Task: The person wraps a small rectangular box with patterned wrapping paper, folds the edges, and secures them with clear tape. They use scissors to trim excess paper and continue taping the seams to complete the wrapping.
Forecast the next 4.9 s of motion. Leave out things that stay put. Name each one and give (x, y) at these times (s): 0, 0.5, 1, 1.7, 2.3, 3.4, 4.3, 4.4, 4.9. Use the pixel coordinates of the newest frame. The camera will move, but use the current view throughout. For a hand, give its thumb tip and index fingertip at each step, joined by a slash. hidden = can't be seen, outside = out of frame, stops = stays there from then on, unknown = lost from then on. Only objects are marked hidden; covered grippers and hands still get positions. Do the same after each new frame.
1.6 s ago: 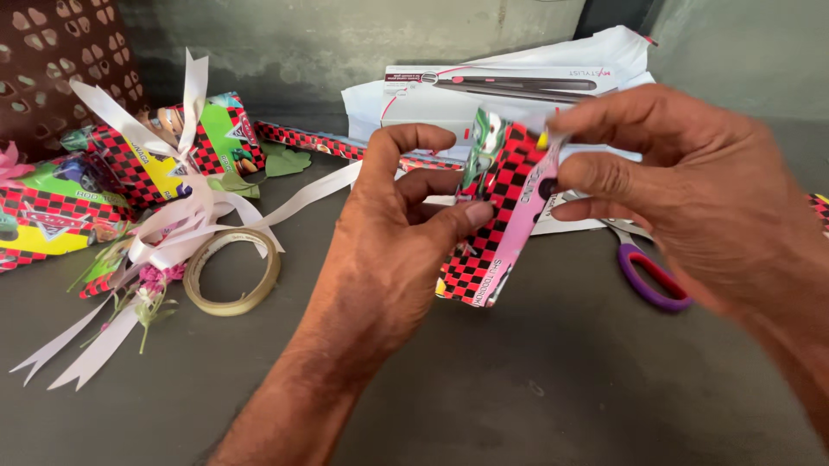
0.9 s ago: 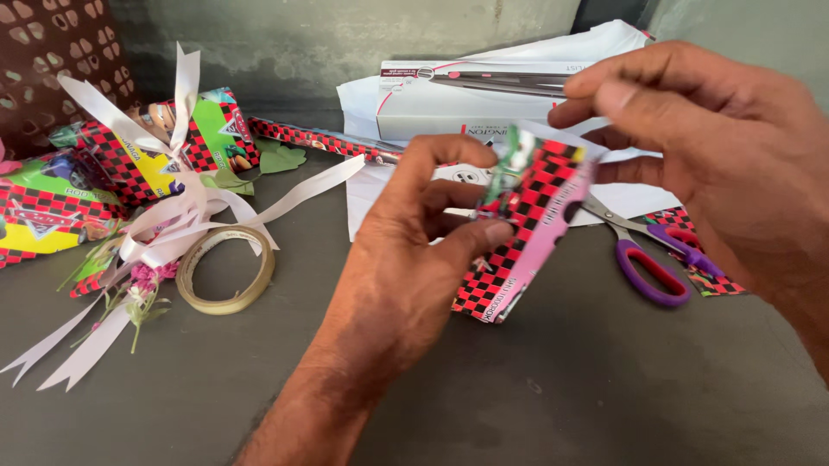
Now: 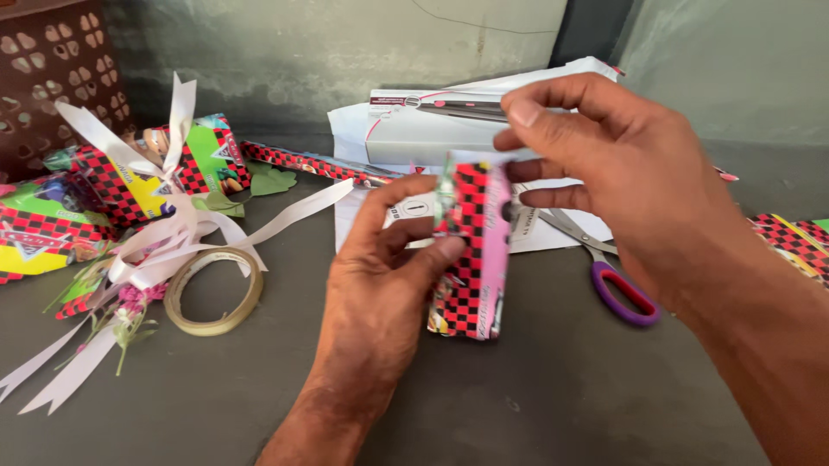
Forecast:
small box wrapped in red checkered paper: (470, 246) (485, 239) (491, 246) (509, 236) (504, 232) (504, 242) (503, 248) (502, 249) (508, 245)
left hand: (460, 244)/(440, 185) (477, 237)/(456, 166) (486, 242)/(460, 182) (503, 240)/(485, 167) (500, 239)/(481, 168) (490, 198)/(492, 210) (495, 211)/(493, 208) (496, 210)/(491, 205) (499, 207)/(502, 208)
right hand: (532, 110)/(512, 112) (520, 213)/(525, 174) (519, 202)/(519, 189) (532, 191)/(543, 192) (547, 214)/(543, 188) (533, 210)/(533, 198) (538, 210)/(527, 187) (537, 213)/(526, 190) (545, 204)/(533, 194)

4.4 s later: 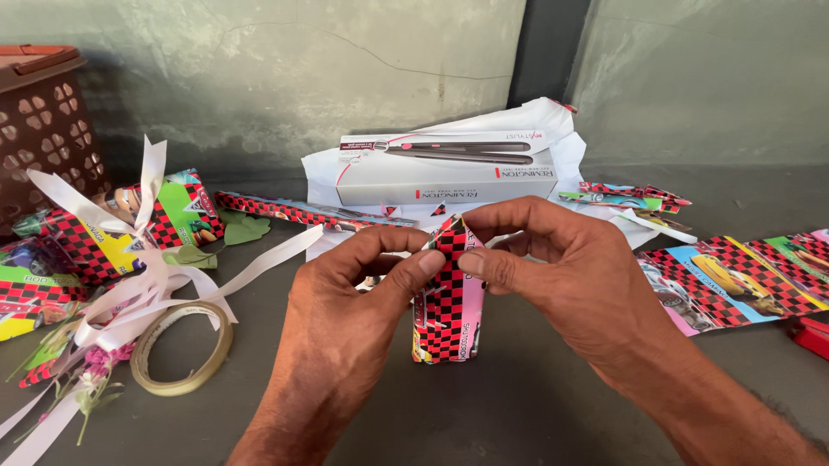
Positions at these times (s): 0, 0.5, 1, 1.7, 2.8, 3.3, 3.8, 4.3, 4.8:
small box wrapped in red checkered paper: (447, 293) (451, 289) (451, 285) (451, 284) (455, 288) (455, 314) (463, 298) stops
left hand: (437, 256)/(435, 250) (439, 254)/(445, 253) (438, 229)/(443, 245) (441, 231)/(437, 246) (441, 239)/(449, 224) (450, 238)/(457, 228) (449, 239)/(457, 236) (451, 226)/(456, 239) (453, 230)/(430, 219)
right hand: (475, 258)/(469, 234) (482, 249)/(474, 238) (484, 230)/(471, 239) (481, 237)/(472, 238) (492, 237)/(480, 224) (492, 243)/(481, 238) (502, 240)/(482, 227) (489, 248)/(477, 233) (489, 237)/(473, 223)

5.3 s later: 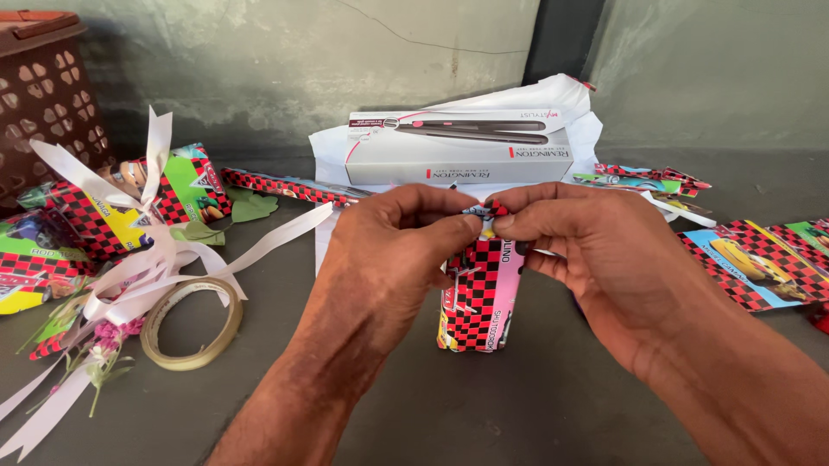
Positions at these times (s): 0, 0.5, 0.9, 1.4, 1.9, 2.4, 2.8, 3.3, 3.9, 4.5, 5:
left hand: (472, 219)/(477, 219) (466, 213)/(469, 224) (461, 229)/(473, 220) (467, 228)/(474, 220) (465, 237)/(480, 216) (469, 240)/(483, 224) (469, 240)/(479, 228) (467, 238)/(478, 233) (484, 239)/(480, 233) (490, 241)/(454, 199) (472, 247)/(460, 225)
right hand: (511, 216)/(494, 211) (513, 217)/(491, 219) (515, 221)/(500, 225) (522, 250)/(510, 216) (516, 249)/(507, 225) (509, 255)/(508, 234) (502, 250)/(500, 227) (537, 221)/(512, 213) (514, 246)/(501, 226) (510, 239)/(499, 217) (501, 253)/(491, 224)

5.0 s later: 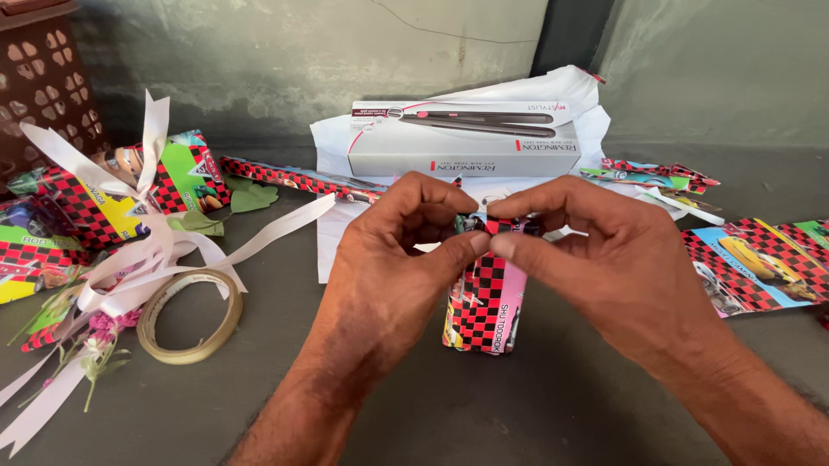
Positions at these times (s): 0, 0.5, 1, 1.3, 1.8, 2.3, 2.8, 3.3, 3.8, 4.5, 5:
small box wrapped in red checkered paper: (484, 285) (486, 285) (482, 285) (486, 285) (483, 287) (409, 351) (387, 355) (382, 366) (379, 375) (419, 371) (425, 385)
white Vintage T9 trimmer box: (484, 205) (484, 205) hidden hidden hidden (459, 229) (442, 231) (444, 230) (444, 230) (440, 229) (428, 241)
left hand: (482, 242)/(470, 219) (485, 242)/(477, 205) (482, 235)/(481, 223) (489, 239)/(480, 221) (478, 224)/(472, 214) (415, 267)/(389, 254) (386, 270)/(374, 257) (376, 283)/(358, 255) (372, 286)/(352, 268) (417, 287)/(376, 212) (441, 298)/(395, 210)
right hand: (511, 248)/(501, 218) (515, 226)/(503, 210) (510, 249)/(496, 217) (511, 234)/(501, 216) (523, 230)/(498, 212) (502, 226)/(498, 198) (489, 249)/(498, 205) (495, 241)/(505, 201) (511, 239)/(517, 200) (497, 243)/(508, 202) (502, 227)/(497, 221)

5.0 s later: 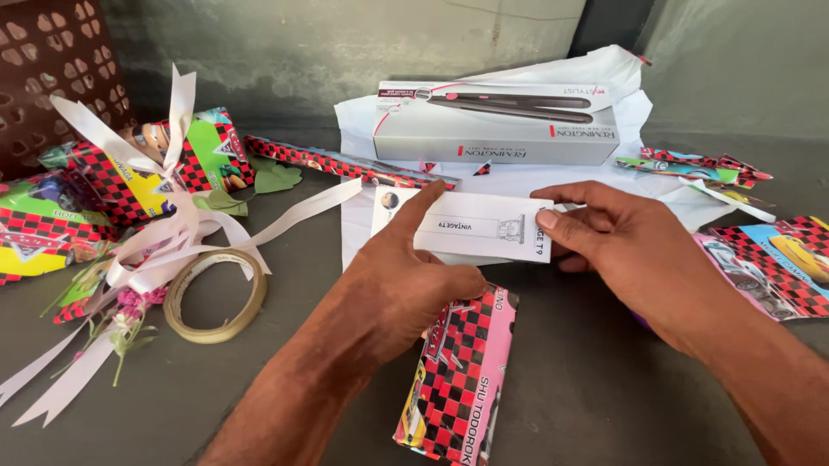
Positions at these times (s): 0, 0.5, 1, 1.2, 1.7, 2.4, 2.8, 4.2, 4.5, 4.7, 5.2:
small box wrapped in red checkered paper: (457, 373) (449, 361) (449, 365) (449, 366) (446, 370) (441, 390) (444, 394) (448, 380) (448, 358) stops
white Vintage T9 trimmer box: (464, 225) (468, 219) (466, 222) (464, 222) (462, 222) (465, 241) (461, 245) (468, 235) (466, 227) stops
left hand: (479, 285)/(428, 192) (466, 279)/(427, 186) (463, 283)/(425, 187) (461, 288)/(420, 189) (461, 291)/(423, 191) (463, 305)/(434, 217) (475, 321)/(449, 227) (474, 304)/(435, 192) (475, 282)/(431, 179) (477, 280)/(434, 178) (485, 277)/(440, 181)
right hand: (543, 213)/(535, 208) (540, 226)/(554, 194) (546, 216)/(553, 190) (532, 220)/(545, 190) (542, 222)/(549, 189) (540, 257)/(555, 222) (539, 270)/(555, 236) (542, 229)/(543, 201) (548, 217)/(542, 192) (553, 226)/(557, 195) (545, 223)/(557, 196)

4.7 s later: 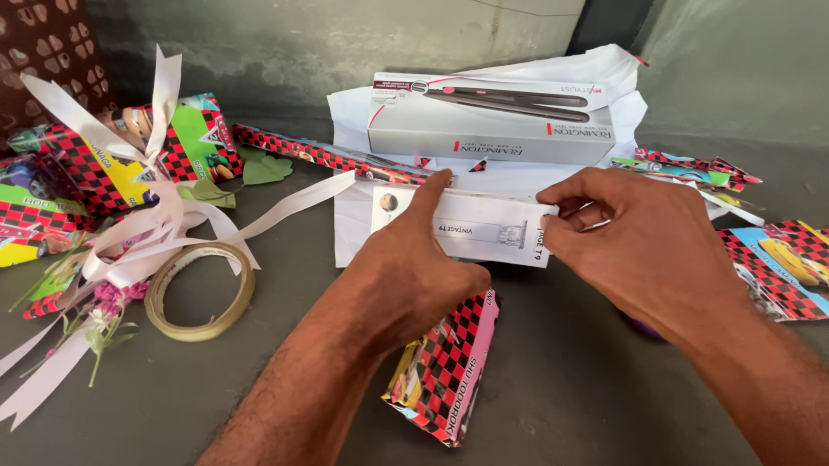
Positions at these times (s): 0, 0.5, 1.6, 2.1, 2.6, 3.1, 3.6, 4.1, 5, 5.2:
left hand: (473, 284)/(430, 176) (482, 281)/(436, 179) (471, 278)/(422, 169) (480, 279)/(426, 170) (466, 277)/(449, 178) stops
right hand: (551, 229)/(555, 197) (543, 226)/(555, 199) (527, 227)/(541, 198) (521, 221)/(545, 200) (522, 215)/(542, 203) (526, 215)/(540, 203) (528, 224)/(539, 209) (524, 211)/(542, 200) (527, 211)/(546, 193) (539, 221)/(556, 198)

